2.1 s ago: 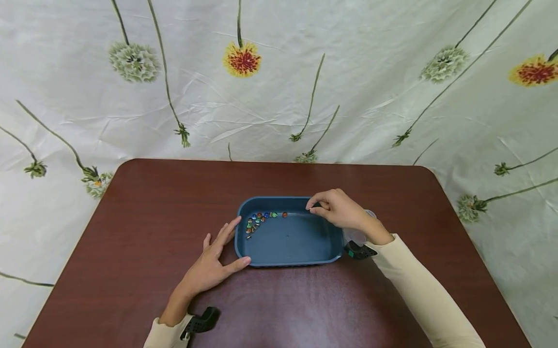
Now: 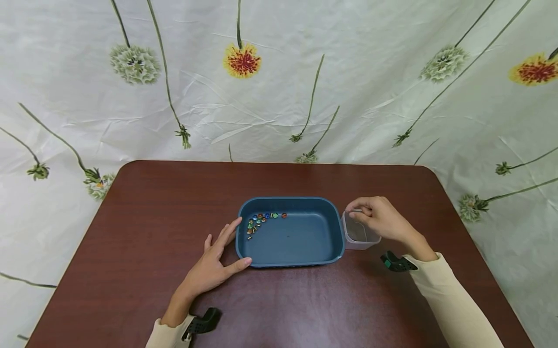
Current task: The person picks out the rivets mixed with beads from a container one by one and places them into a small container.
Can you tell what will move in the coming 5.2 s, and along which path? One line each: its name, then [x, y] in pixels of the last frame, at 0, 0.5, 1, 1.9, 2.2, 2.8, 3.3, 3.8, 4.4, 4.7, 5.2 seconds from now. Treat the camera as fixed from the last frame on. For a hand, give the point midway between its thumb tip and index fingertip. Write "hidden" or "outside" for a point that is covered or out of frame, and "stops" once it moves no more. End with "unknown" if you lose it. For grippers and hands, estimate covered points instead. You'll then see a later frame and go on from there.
small metal rivet: hidden hidden hidden hidden hidden hidden hidden [279, 214] [322, 210] [338, 217] hidden
right hand: [337, 214] [321, 211] [299, 214] [265, 218] [261, 216] [262, 217] [262, 218] [268, 212] [309, 210] [327, 217] [340, 222]

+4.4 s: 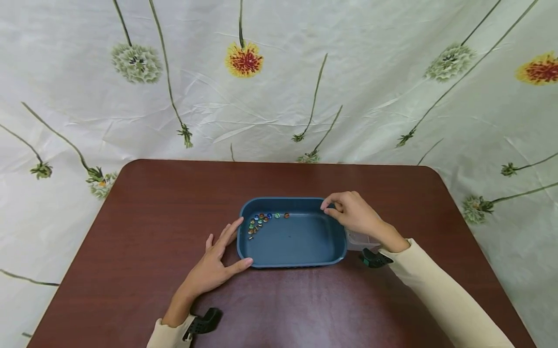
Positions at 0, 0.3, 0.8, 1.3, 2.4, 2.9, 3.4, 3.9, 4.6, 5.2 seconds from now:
small metal rivet: [323, 211] [340, 218] hidden hidden hidden hidden hidden hidden hidden hidden
small metal rivet: [260, 225] [260, 225] [260, 225] [260, 225] [260, 225] [261, 225] [262, 226] [262, 226] [284, 215] [327, 213]
right hand: [311, 210] [329, 217] [342, 223] [331, 218] [267, 218] [250, 224] [250, 227] [251, 226] [273, 215] [316, 213]

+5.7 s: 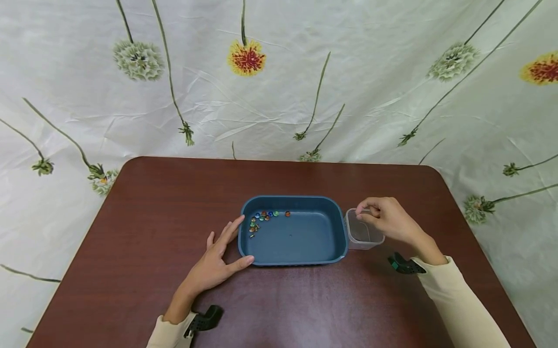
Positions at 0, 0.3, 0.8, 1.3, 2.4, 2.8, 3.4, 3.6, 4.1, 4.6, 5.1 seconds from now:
right hand: [346, 216] [347, 217] [337, 216] [313, 220] [250, 223] [248, 226] [247, 227] [247, 227] [246, 228] [246, 228] [252, 225]

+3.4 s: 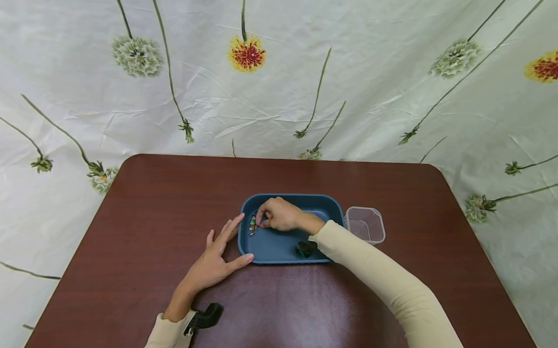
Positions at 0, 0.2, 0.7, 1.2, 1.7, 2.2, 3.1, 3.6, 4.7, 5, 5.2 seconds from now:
small metal rivet: hidden hidden hidden [259, 227] [264, 224] [289, 213] [354, 218] hidden hidden hidden hidden
right hand: [247, 225] [247, 225] [246, 226] [246, 226] [252, 223] [279, 212] [343, 218] [339, 216] [268, 224] [254, 224] [248, 226]

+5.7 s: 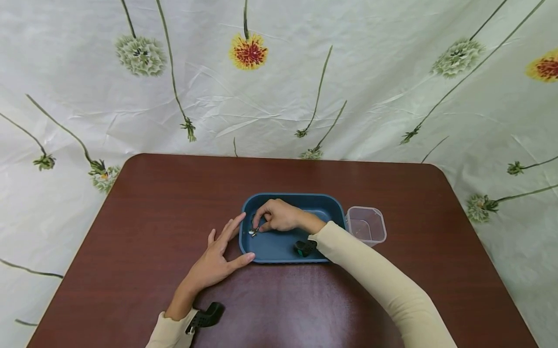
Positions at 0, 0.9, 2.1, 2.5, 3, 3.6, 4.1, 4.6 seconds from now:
small metal rivet: [256, 230] [260, 230] [311, 202] [335, 203] [355, 210] [353, 220] stops
right hand: [245, 230] [247, 229] [298, 204] [323, 205] [343, 212] [351, 214] [333, 218] [310, 217]

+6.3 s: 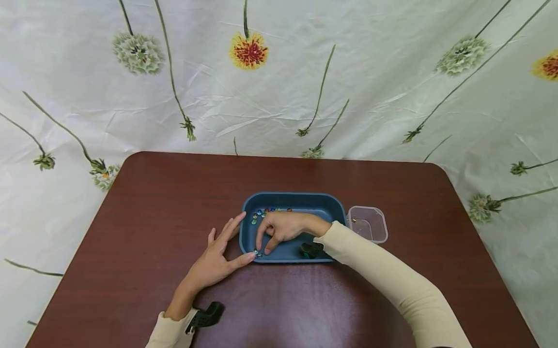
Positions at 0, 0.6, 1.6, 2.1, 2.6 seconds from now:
small metal rivet: [260, 255] [258, 256] [256, 252] [262, 232] [289, 215]
right hand: [251, 253] [248, 255] [245, 253] [251, 234] [278, 218]

